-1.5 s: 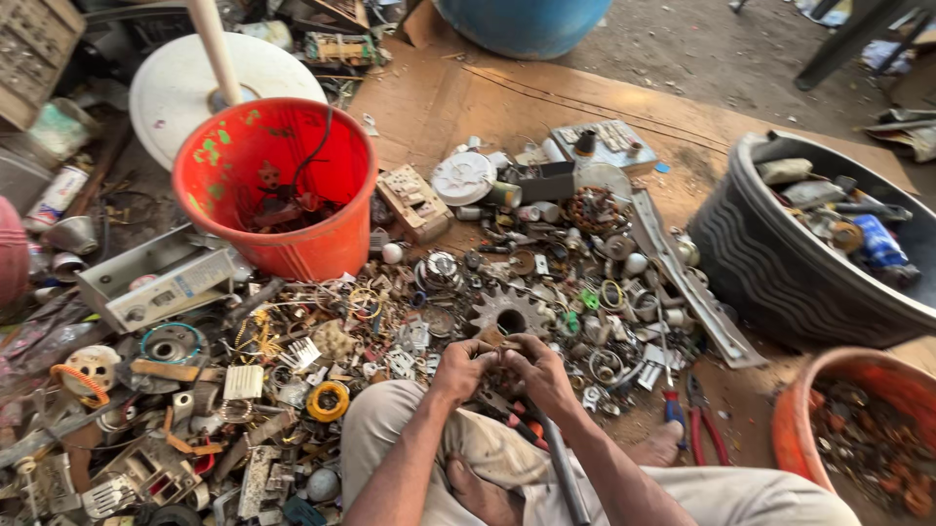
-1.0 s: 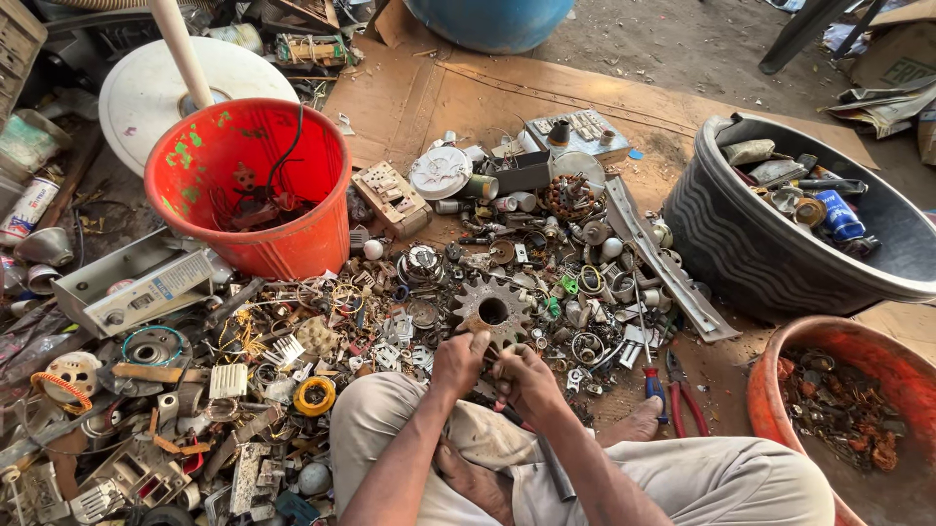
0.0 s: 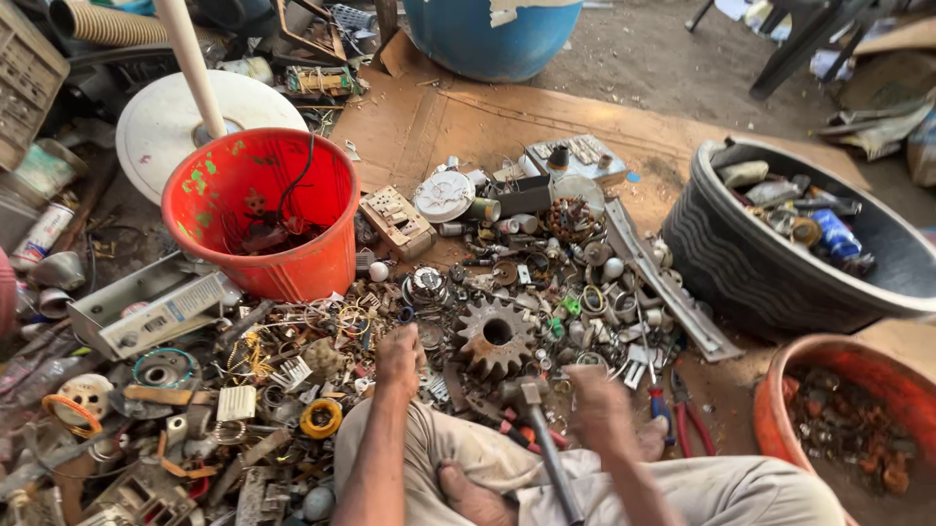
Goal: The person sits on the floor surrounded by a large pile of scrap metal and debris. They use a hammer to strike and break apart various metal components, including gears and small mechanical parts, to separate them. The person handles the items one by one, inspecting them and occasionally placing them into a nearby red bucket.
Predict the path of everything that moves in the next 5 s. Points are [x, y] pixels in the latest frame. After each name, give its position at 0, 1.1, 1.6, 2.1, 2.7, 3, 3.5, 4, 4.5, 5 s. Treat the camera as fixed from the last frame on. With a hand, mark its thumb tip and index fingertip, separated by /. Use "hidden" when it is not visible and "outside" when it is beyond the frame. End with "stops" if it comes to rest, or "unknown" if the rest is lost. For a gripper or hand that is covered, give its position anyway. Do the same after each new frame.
small copper-wound metal component: hidden [529, 386] [522, 386] [470, 341] [450, 312] [442, 327] [467, 337] [474, 351] stops
small dark scrap fragment: [415, 351] [429, 349] [250, 184] hidden hidden hidden hidden hidden hidden hidden
left hand: [422, 330]/[427, 339] [417, 323]/[421, 337] [248, 159]/[246, 180] [365, 303]/[382, 312] [396, 304]/[397, 303] [424, 311]/[429, 313] [463, 334]/[467, 326] [466, 346]/[459, 332] [474, 357]/[479, 350] [466, 350]/[471, 344]
right hand: [577, 379]/[564, 379] [522, 386]/[519, 385] [517, 387]/[515, 382] [475, 351]/[470, 341] [456, 301]/[450, 297] [454, 324]/[450, 303] [464, 349]/[464, 332] [471, 365]/[473, 353] [483, 377]/[491, 351] [482, 366]/[493, 344]

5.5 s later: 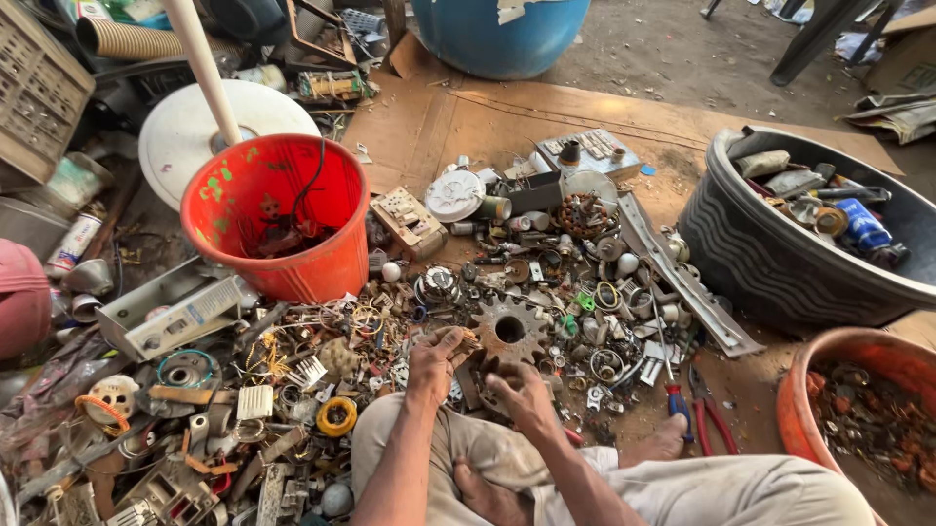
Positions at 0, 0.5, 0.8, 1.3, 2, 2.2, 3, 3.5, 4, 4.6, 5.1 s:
small copper-wound metal component: [462, 346] [452, 336] [477, 347] [476, 343] [487, 348] [468, 340] [470, 339] [485, 350] [466, 343] [467, 340] [489, 345]
left hand: [458, 329]/[459, 326] [448, 323]/[449, 328] [469, 336]/[470, 338] [467, 335]/[469, 338] [476, 343]/[482, 334] [456, 329]/[464, 325] [456, 328]/[466, 326] [480, 343]/[486, 343] [450, 327]/[462, 330] [451, 327]/[461, 326] [478, 343]/[487, 332]
right hand: [496, 375]/[502, 360] [499, 369]/[500, 370] [481, 354]/[475, 354] [490, 361]/[492, 351] [492, 359]/[487, 354] [486, 371]/[493, 358] [489, 356]/[490, 347] [492, 361]/[497, 357] [494, 366]/[500, 359] [485, 358]/[502, 348] [500, 348]/[505, 341]

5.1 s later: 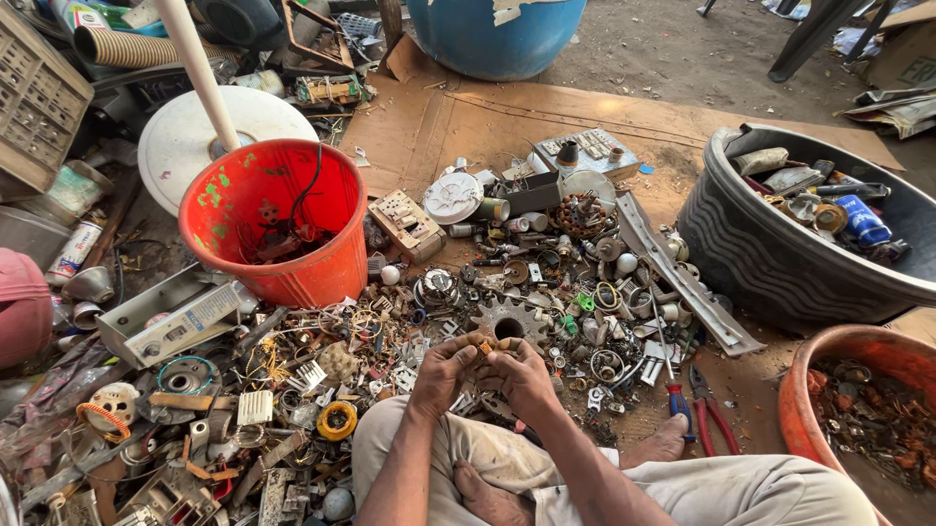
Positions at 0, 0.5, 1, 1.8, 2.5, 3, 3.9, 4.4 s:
small copper-wound metal component: [483, 349] [484, 351] [479, 346] [491, 367] [488, 354] [493, 368] [492, 368] [491, 358]
left hand: [472, 348]/[481, 336] [475, 347]/[480, 341] [460, 345]/[461, 340] [496, 374]/[495, 348] [495, 363]/[495, 349] [501, 369]/[497, 356] [497, 368]/[500, 357] [483, 349]/[494, 351]
right hand: [494, 352]/[499, 345] [494, 351]/[493, 353] [473, 368]/[490, 337] [514, 357]/[498, 356] [504, 383]/[512, 363] [505, 358]/[494, 362] [511, 362]/[498, 354] [494, 368]/[484, 357]

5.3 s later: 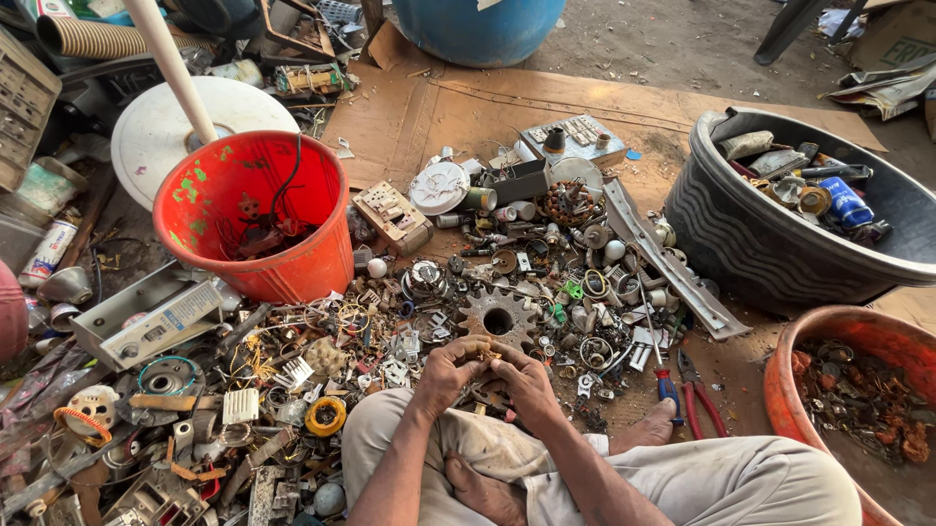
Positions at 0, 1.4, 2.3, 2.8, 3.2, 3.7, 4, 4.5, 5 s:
small copper-wound metal component: [486, 357] [482, 358] [525, 391] [526, 395] [519, 395] [519, 398] [521, 398] [507, 412] [499, 412]
small brownish metal fragment: hidden hidden hidden hidden hidden hidden hidden [539, 401] [566, 382]
left hand: [486, 360]/[492, 347] [474, 353]/[486, 349] [515, 391]/[523, 374] [517, 396]/[525, 385] [512, 395]/[516, 381] [516, 403]/[517, 379] [516, 408]/[518, 381] [494, 394]/[495, 380] [486, 394]/[496, 385]
right hand: [495, 359]/[483, 343] [503, 360]/[494, 354] [542, 399]/[529, 390] [532, 411]/[529, 387] [529, 412]/[525, 391] [537, 408]/[529, 389] [537, 405]/[531, 388] [542, 399]/[535, 391] [572, 378]/[564, 370]

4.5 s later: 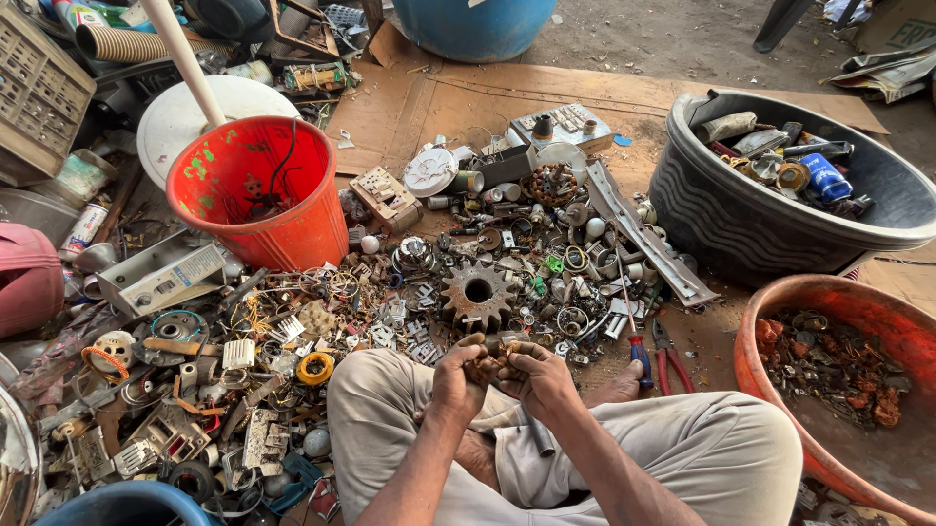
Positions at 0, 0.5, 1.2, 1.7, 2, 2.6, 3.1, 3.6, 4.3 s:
small copper-wound metal component: [484, 365] [477, 365] [504, 352] [514, 343] [515, 350] [515, 352] [491, 358] [549, 350] [530, 347]
small brownish metal fragment: [513, 355] [540, 338] [532, 349] [542, 334] [538, 340] [539, 343] [742, 191] hidden hidden
left hand: [473, 349]/[475, 337] [465, 348]/[475, 341] [512, 348]/[517, 342] [521, 326]/[516, 343] [521, 331]/[524, 347] [520, 330]/[522, 346] [483, 322]/[500, 336] [532, 311]/[548, 334] [535, 340]/[533, 338]
right hand: [516, 353]/[510, 347] [545, 334]/[538, 328] [534, 345]/[526, 341] [540, 338]/[538, 331] [534, 352]/[529, 344] [531, 358]/[528, 339] [713, 195]/[703, 196] [566, 318]/[544, 330] [537, 346]/[536, 333]

